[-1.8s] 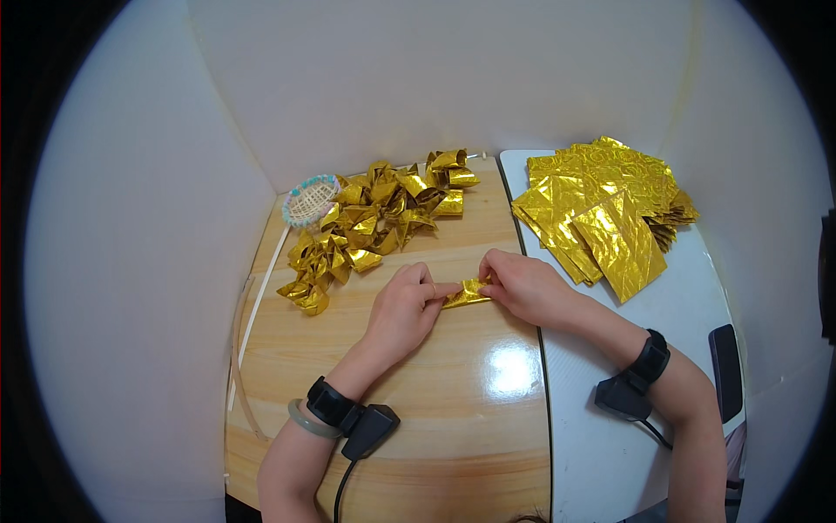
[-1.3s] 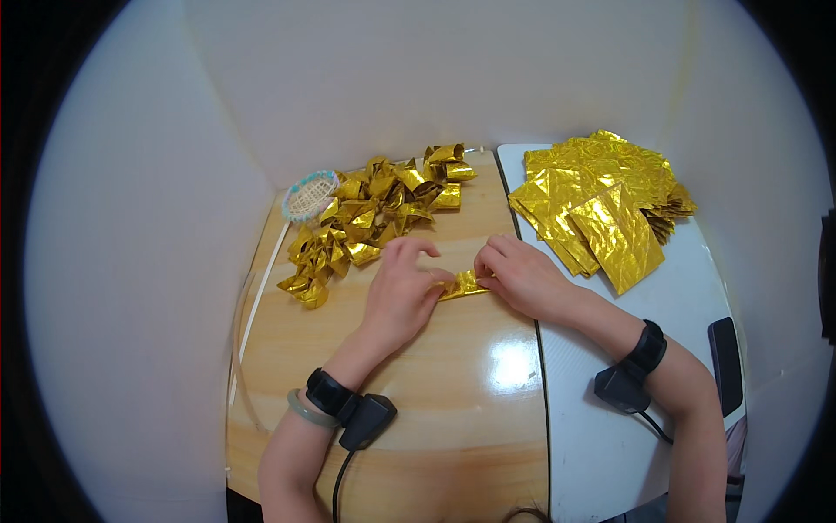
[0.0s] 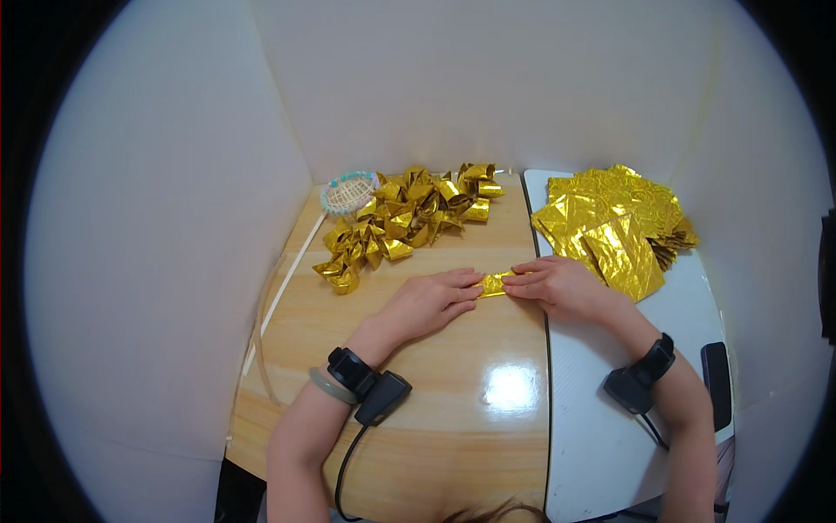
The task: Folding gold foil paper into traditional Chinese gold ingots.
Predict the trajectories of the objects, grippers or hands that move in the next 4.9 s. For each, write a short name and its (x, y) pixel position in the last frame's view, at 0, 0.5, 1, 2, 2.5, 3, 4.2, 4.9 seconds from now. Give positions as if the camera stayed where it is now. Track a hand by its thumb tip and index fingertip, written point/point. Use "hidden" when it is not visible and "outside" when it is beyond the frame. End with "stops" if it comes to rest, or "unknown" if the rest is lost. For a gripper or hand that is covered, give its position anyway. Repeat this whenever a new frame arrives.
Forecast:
gold foil paper sheet: (494, 284) (490, 279) (490, 291) (490, 262) (491, 271) (488, 271) (481, 278) (486, 304)
left hand: (468, 308)/(480, 288) (471, 287)/(478, 277) (474, 277)/(483, 274) (458, 255)/(465, 253) (471, 280)/(473, 245) (467, 270)/(458, 219) (471, 269)/(475, 267) (485, 296)/(495, 282)
right hand: (531, 301)/(509, 288) (509, 287)/(506, 276) (501, 285)/(500, 291) (523, 263)/(517, 258) (533, 280)/(516, 274) (508, 290)/(506, 254) (516, 308)/(497, 300) (514, 274)/(505, 256)

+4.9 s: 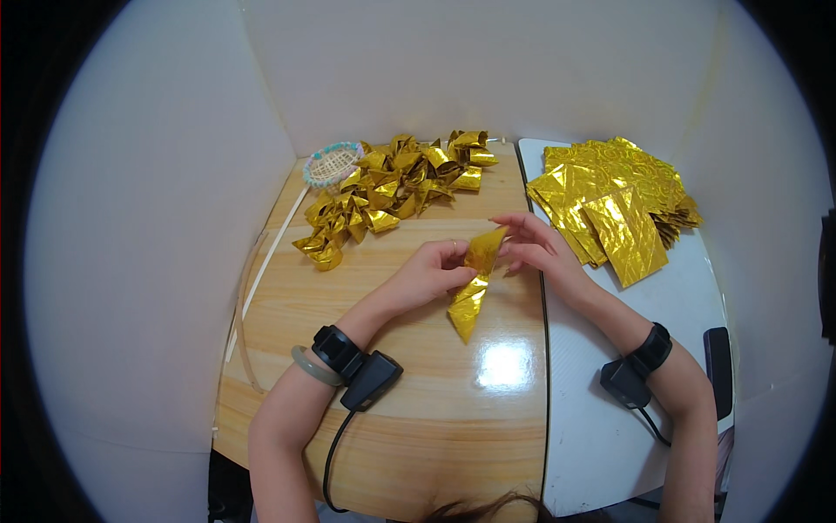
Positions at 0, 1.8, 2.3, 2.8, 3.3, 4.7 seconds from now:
gold foil paper sheet: (477, 280) (483, 261) (482, 268) (473, 262) (472, 242) (487, 256)
left hand: (475, 271)/(486, 256) (460, 266)/(469, 243) (454, 274)/(465, 253) (455, 244)/(463, 232) (460, 263)/(466, 240) (456, 267)/(464, 245)
right hand: (506, 248)/(497, 228) (515, 250)/(505, 229) (518, 262)/(497, 229) (504, 291)/(476, 227) (497, 274)/(485, 229) (520, 261)/(508, 253)

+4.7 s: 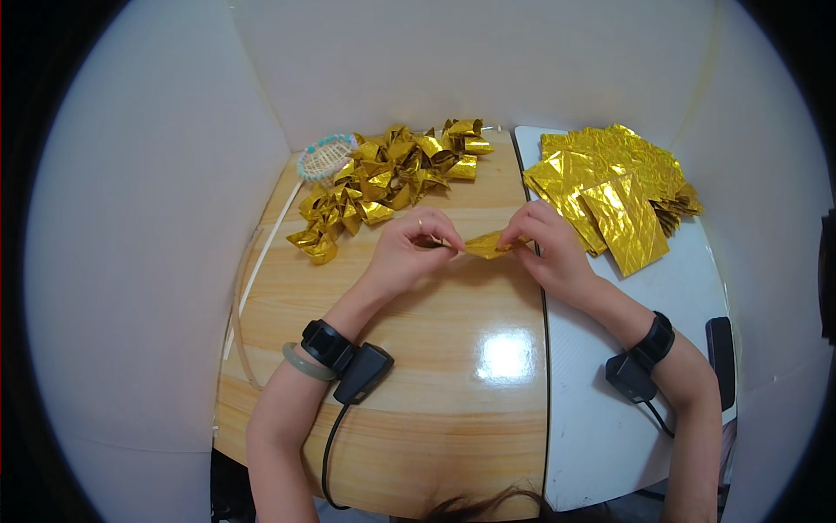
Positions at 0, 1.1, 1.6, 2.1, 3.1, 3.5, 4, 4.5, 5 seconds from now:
gold foil paper sheet: (483, 246) (471, 261) (475, 256) (471, 261) (478, 260) (484, 256) (481, 258) (476, 262) (472, 250)
left hand: (452, 257)/(460, 235) (452, 282)/(451, 268) (457, 262)/(449, 251) (456, 265)/(450, 255) (448, 270)/(476, 246) (447, 268)/(483, 263) (465, 286)/(483, 264) (460, 277)/(477, 227) (458, 267)/(467, 221)
right hand: (517, 250)/(505, 243) (502, 268)/(501, 251) (499, 256)/(501, 242) (496, 260)/(501, 249) (500, 262)/(496, 233) (529, 244)/(515, 220) (508, 269)/(501, 244) (501, 280)/(494, 257) (506, 259)/(500, 246)

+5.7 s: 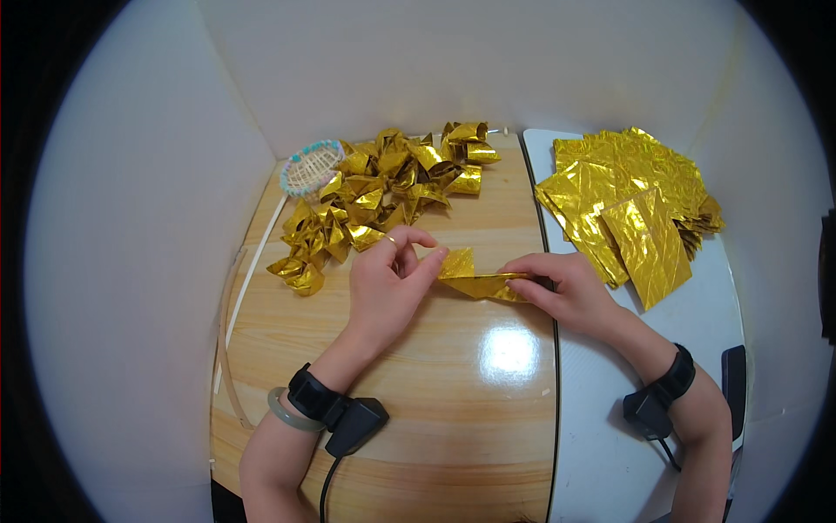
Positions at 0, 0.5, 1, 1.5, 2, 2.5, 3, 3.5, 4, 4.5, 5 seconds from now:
gold foil paper sheet: (475, 280) (477, 253) (474, 272) (477, 272) (472, 268) (467, 313) (469, 311) (467, 313) (477, 309) (470, 305) (475, 312)
left hand: (435, 267)/(427, 249) (468, 291)/(461, 220) (457, 269)/(438, 219) (470, 275)/(477, 266) (465, 276)/(470, 264) (435, 308)/(463, 309) (423, 310)/(462, 316) (441, 314)/(468, 286) (447, 333)/(477, 287) (443, 328)/(459, 289) (447, 327)/(456, 281)
right hand: (514, 288)/(505, 274) (520, 275)/(510, 255) (507, 281)/(503, 279) (504, 281)/(503, 284) (504, 298)/(499, 257) (525, 321)/(493, 302) (526, 305)/(515, 310) (497, 330)/(493, 299) (504, 334)/(500, 296) (500, 336)/(496, 293) (505, 333)/(491, 291)

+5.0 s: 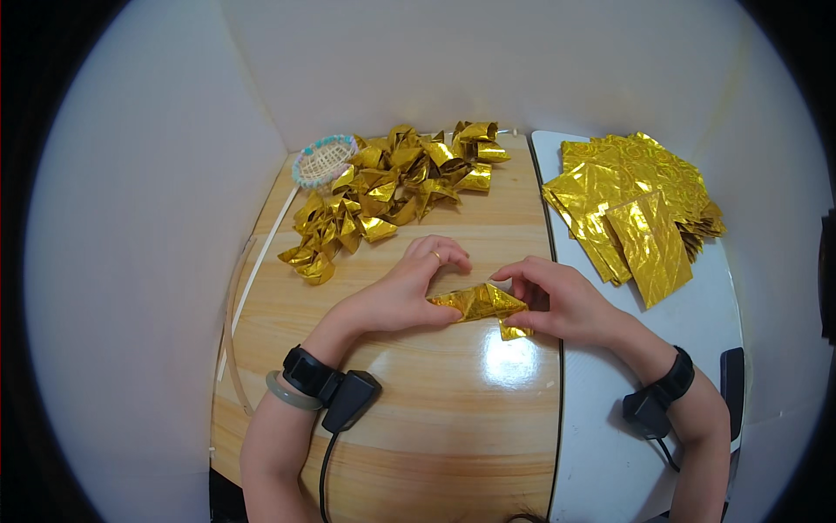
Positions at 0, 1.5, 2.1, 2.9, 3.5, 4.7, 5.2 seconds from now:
gold foil paper sheet: (483, 305) (498, 275) (505, 237) (511, 202) (480, 238) (497, 283) (489, 271)
left hand: (455, 319)/(466, 274) (454, 266)/(458, 260) (449, 262)/(455, 250) (436, 228)/(425, 269) (387, 198)/(417, 203) (467, 372)/(496, 288) (473, 323)/(478, 292)
right hand: (512, 326)/(500, 284) (541, 253)/(545, 225) (562, 216)/(559, 236) (593, 197)/(578, 177) (540, 246)/(539, 239) (570, 254)/(545, 235) (562, 289)/(533, 261)

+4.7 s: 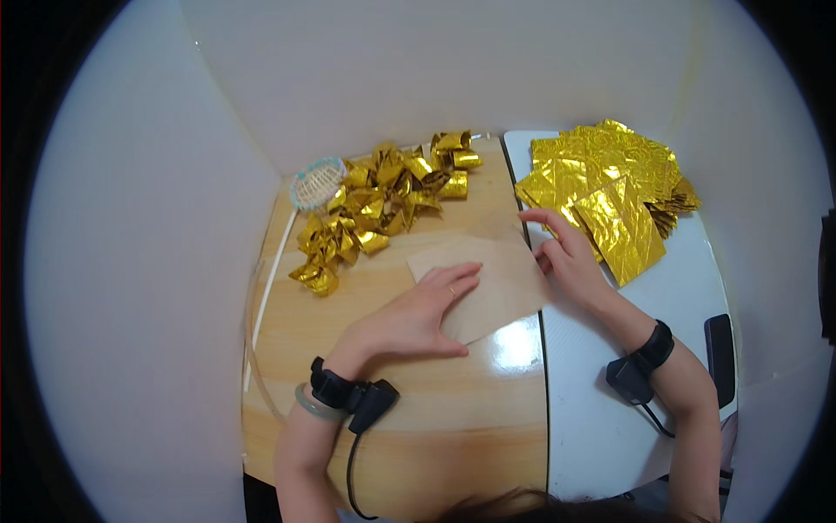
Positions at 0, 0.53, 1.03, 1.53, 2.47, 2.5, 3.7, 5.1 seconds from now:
gold foil paper sheet: (483, 277) (474, 268) (477, 281) (469, 292) (472, 270) (472, 269) (490, 286) (485, 307)
left hand: (465, 357)/(482, 282) (466, 315)/(467, 286) (451, 277)/(453, 280) (436, 299)/(428, 273) (456, 299)/(461, 284) (455, 297)/(462, 283) (459, 322)/(459, 285) (440, 303)/(454, 292)
right hand: (547, 244)/(523, 229) (541, 276)/(512, 255) (512, 282)/(501, 245) (512, 286)/(498, 259) (505, 300)/(490, 274) (500, 311)/(482, 287) (496, 315)/(482, 295) (537, 293)/(513, 291)

